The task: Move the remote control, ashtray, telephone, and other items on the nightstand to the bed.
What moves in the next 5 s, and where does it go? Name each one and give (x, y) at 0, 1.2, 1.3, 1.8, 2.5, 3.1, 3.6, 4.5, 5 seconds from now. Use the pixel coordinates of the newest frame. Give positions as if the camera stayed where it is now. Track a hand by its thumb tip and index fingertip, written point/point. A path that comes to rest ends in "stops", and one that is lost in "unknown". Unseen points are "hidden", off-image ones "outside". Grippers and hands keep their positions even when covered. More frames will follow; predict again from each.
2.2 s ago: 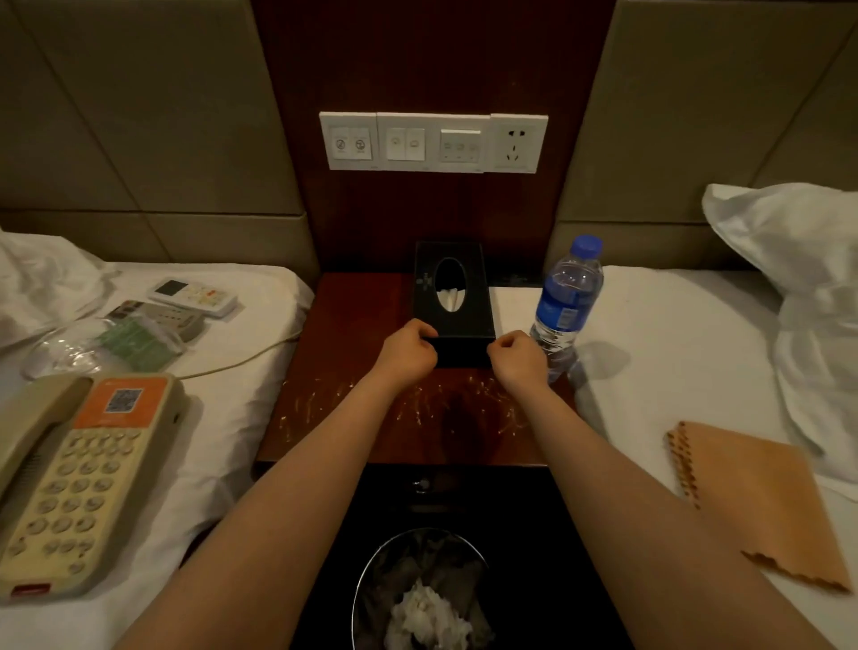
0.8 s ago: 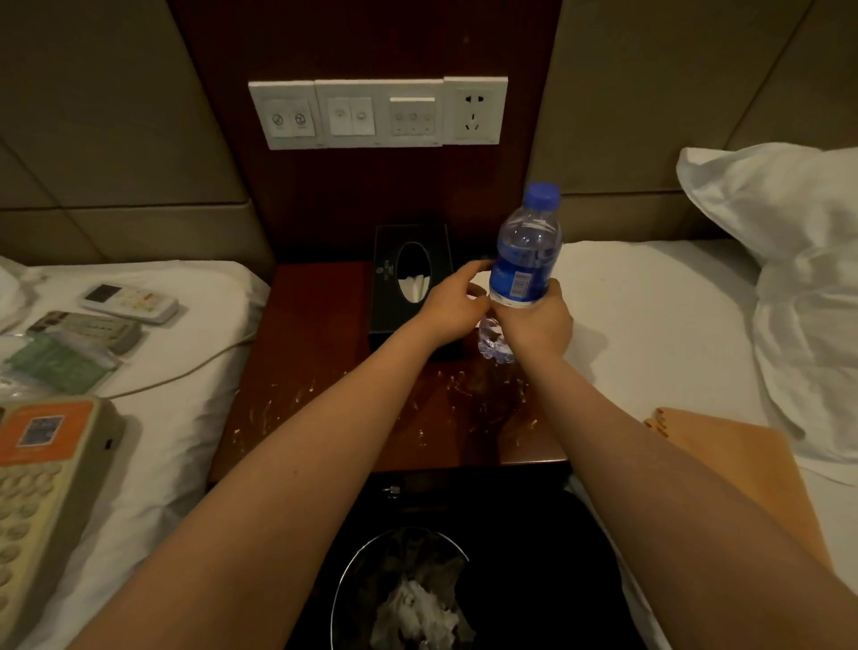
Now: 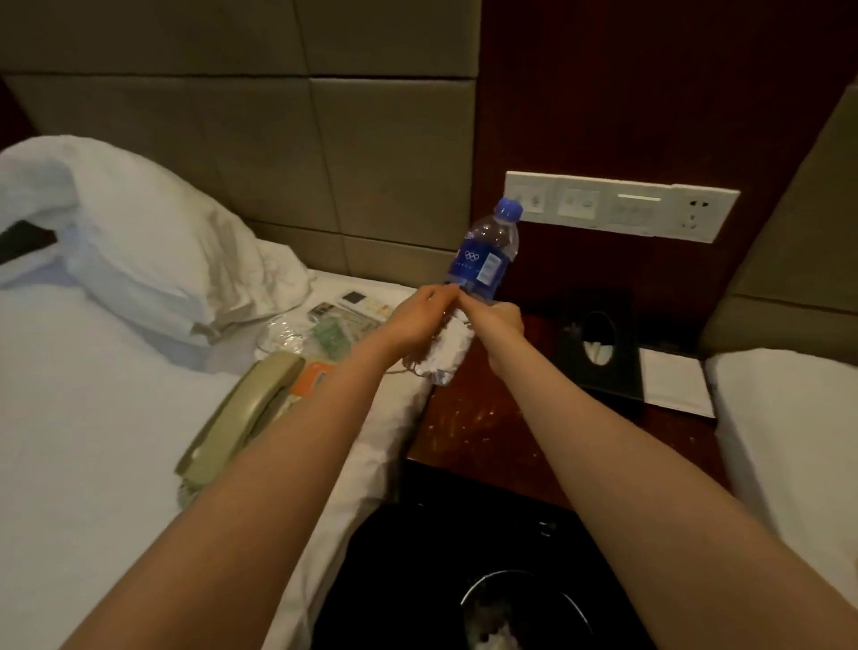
clear water bottle with blue label: (468, 288) (155, 418) (157, 418) (164, 420) stops
black tissue box: (598, 354) (598, 354) (598, 354) (598, 354) (598, 354) (598, 354) (601, 354) (567, 354) (449, 360)
left hand: (455, 281)/(454, 287) (178, 436)/(148, 430) (182, 432)/(152, 426) (174, 377)/(169, 370) (437, 327)/(446, 322) (564, 370)/(545, 363) (583, 345)/(563, 361) (564, 366)/(544, 346) (439, 336)/(447, 347)
right hand: (445, 290)/(459, 302) (178, 380)/(182, 388) (182, 376)/(186, 385) (240, 363)/(226, 371) (482, 328)/(470, 333) (610, 364)/(648, 377) (623, 355)/(640, 361) (594, 339)/(583, 345) (469, 334)/(463, 343)

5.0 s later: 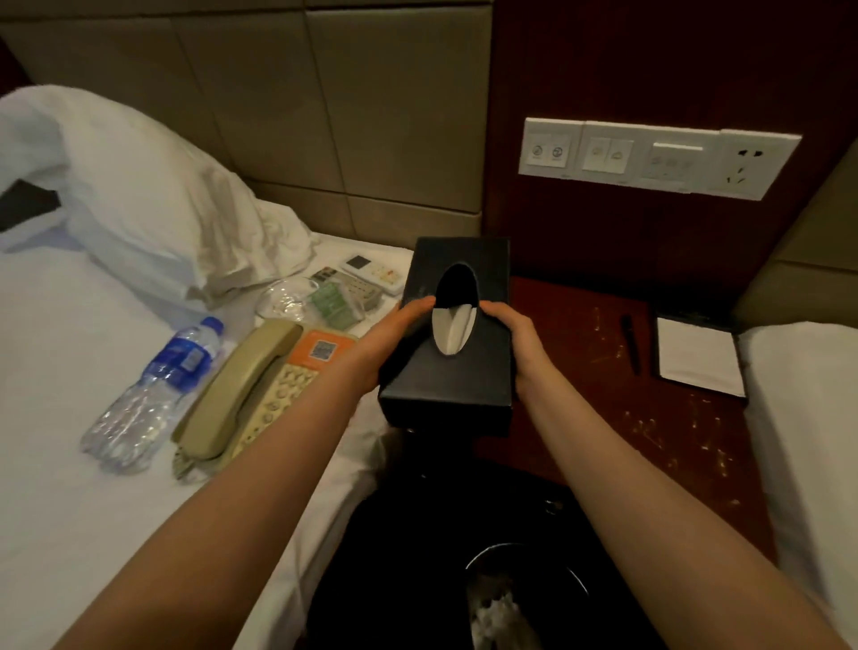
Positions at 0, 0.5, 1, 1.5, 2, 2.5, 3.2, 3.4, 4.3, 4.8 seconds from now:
black tissue box: (452, 331) (278, 373) (87, 450) (3, 541) (46, 538) (54, 546) stops
black pen: (631, 343) (631, 343) (631, 343) (631, 343) (631, 343) (631, 343) (631, 343) (631, 343) (631, 343) (645, 326)
left hand: (439, 305)/(448, 317) (240, 348)/(231, 354) (10, 447)/(3, 453) outside outside (151, 414)/(108, 390) (487, 343)/(474, 329) (577, 348)/(568, 336) (650, 355)/(626, 361) (649, 330)/(633, 340)
right hand: (471, 303)/(467, 313) (279, 338)/(284, 356) (84, 479)/(129, 441) (2, 551)/(69, 518) (43, 540)/(110, 504) (196, 429)/(191, 436) (531, 351)/(520, 350) (628, 366)/(616, 363) (743, 368)/(751, 385) (715, 366)/(753, 368)

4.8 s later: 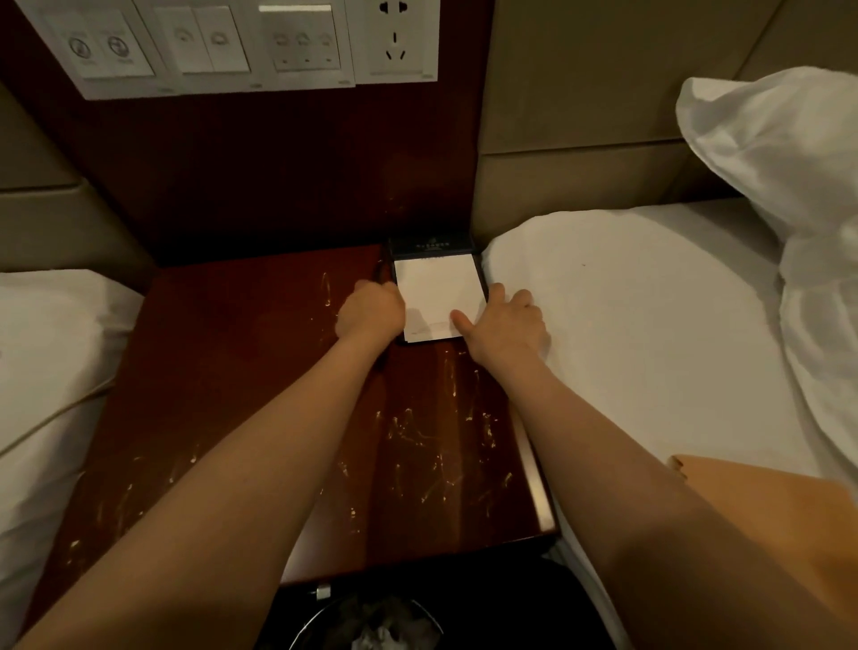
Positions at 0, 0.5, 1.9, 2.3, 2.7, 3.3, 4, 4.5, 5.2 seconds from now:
white notepad in black holder: (438, 290) (436, 283) outside outside outside hidden hidden hidden hidden
black pen: (381, 279) (384, 264) outside outside hidden hidden hidden hidden hidden
left hand: (381, 285)/(375, 300) (392, 286)/(398, 292) outside outside unknown
right hand: (459, 305)/(498, 289) (452, 310)/(490, 301) (84, 416)/(78, 415) outside outside unknown

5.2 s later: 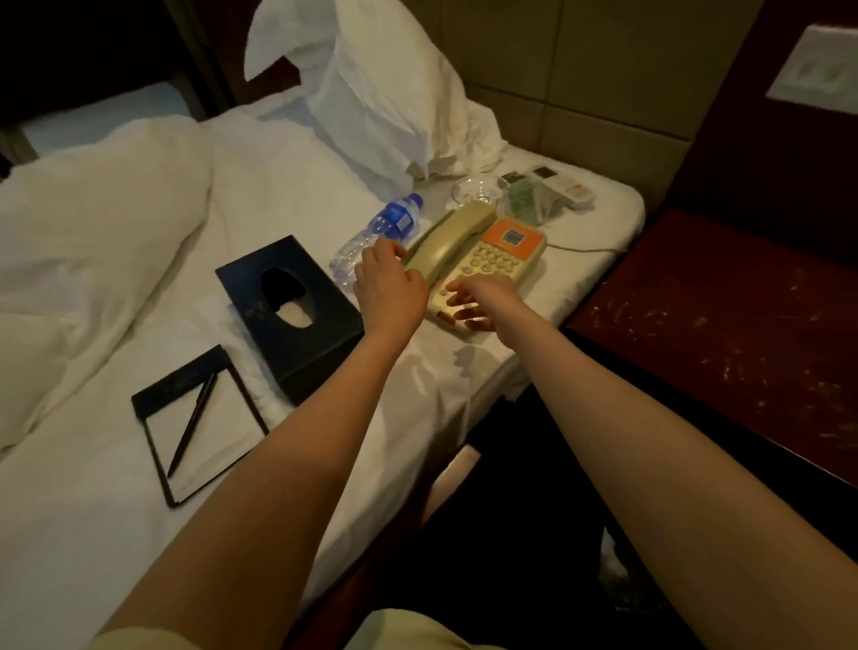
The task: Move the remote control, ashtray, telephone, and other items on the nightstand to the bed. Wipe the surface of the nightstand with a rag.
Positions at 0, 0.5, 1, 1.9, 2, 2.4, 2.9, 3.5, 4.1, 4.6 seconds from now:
left hand: (406, 271)/(402, 250) (589, 267)/(593, 250) (828, 304)/(837, 292) outside outside outside outside outside outside outside
right hand: (449, 289)/(449, 295) (613, 279)/(605, 281) outside outside outside outside outside outside outside outside

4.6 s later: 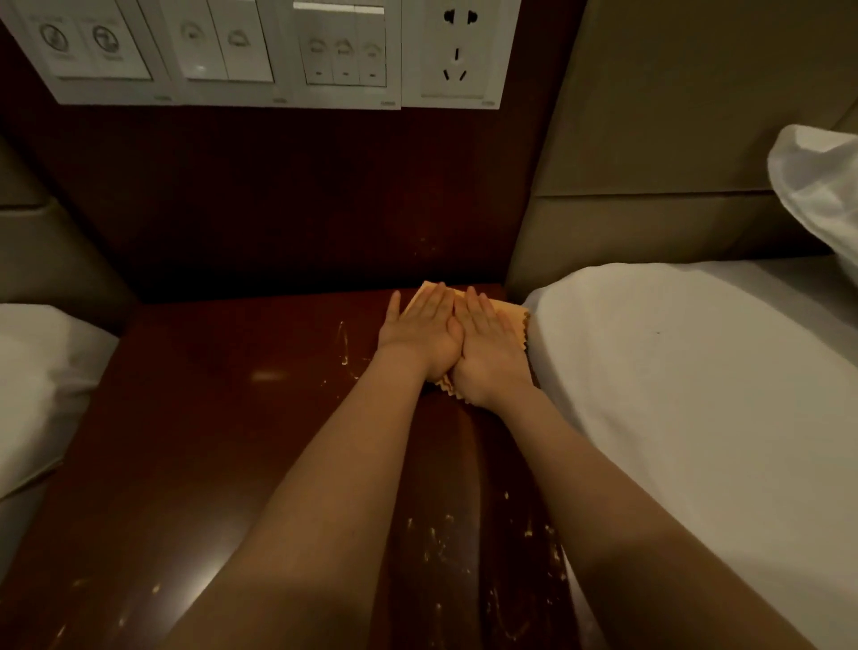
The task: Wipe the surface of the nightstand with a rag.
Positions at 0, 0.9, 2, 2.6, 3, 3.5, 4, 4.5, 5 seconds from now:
orange rag: (466, 338) (247, 343) (253, 371) (429, 373) (466, 333) (483, 376) (521, 511) outside outside
left hand: (455, 313)/(449, 285) (234, 323)/(234, 295) (234, 349)/(227, 317) (406, 350)/(395, 314) (448, 314)/(437, 283) (464, 354)/(453, 316) (495, 460)/(484, 406) (494, 572)/(491, 494) outside/(447, 582)
right hand: (439, 345)/(454, 287) (232, 359)/(239, 291) (243, 383)/(237, 315) (400, 383)/(406, 317) (448, 344)/(448, 289) (459, 383)/(464, 319) (481, 500)/(499, 416) (474, 609)/(505, 507) outside/(461, 602)

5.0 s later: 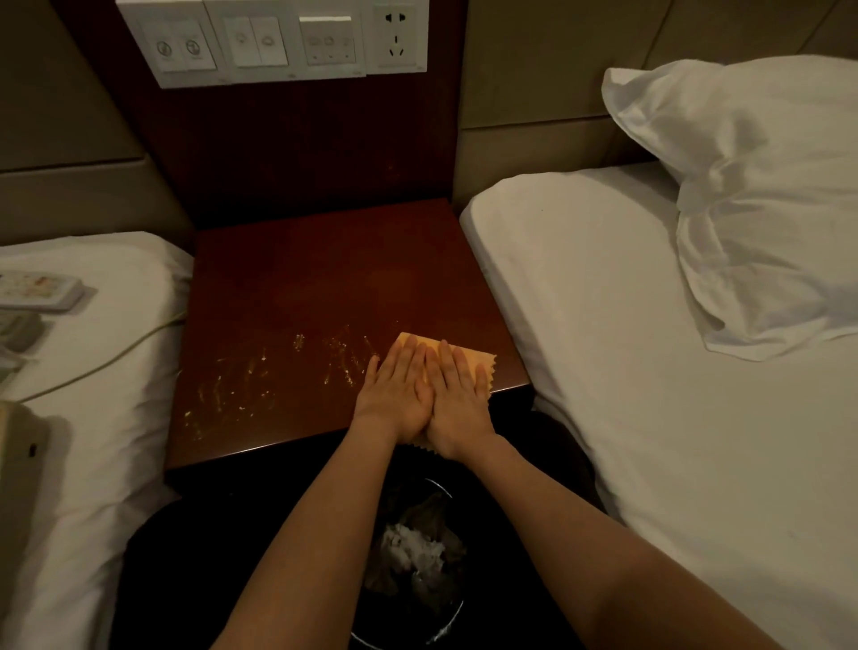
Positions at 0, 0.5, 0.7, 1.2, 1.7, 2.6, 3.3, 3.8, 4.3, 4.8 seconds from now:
orange rag: (441, 385) (425, 406) (429, 397) (438, 374) (396, 336) (369, 399) (376, 414) (367, 391) (352, 349) (284, 349)
left hand: (425, 372)/(421, 337) (414, 412)/(401, 369) (417, 401)/(405, 359) (427, 357)/(417, 322) (382, 326)/(371, 296) (354, 387)/(340, 352) (365, 416)/(348, 375) (354, 378)/(339, 344) (332, 337)/(323, 308) (262, 341)/(250, 314)
right hand: (403, 422)/(429, 345) (413, 442)/(413, 373) (416, 432)/(419, 364) (416, 385)/(425, 328) (373, 355)/(380, 297) (348, 427)/(350, 353) (363, 453)/(357, 379) (347, 409)/(349, 346) (326, 377)/(334, 311) (264, 368)/(261, 312)

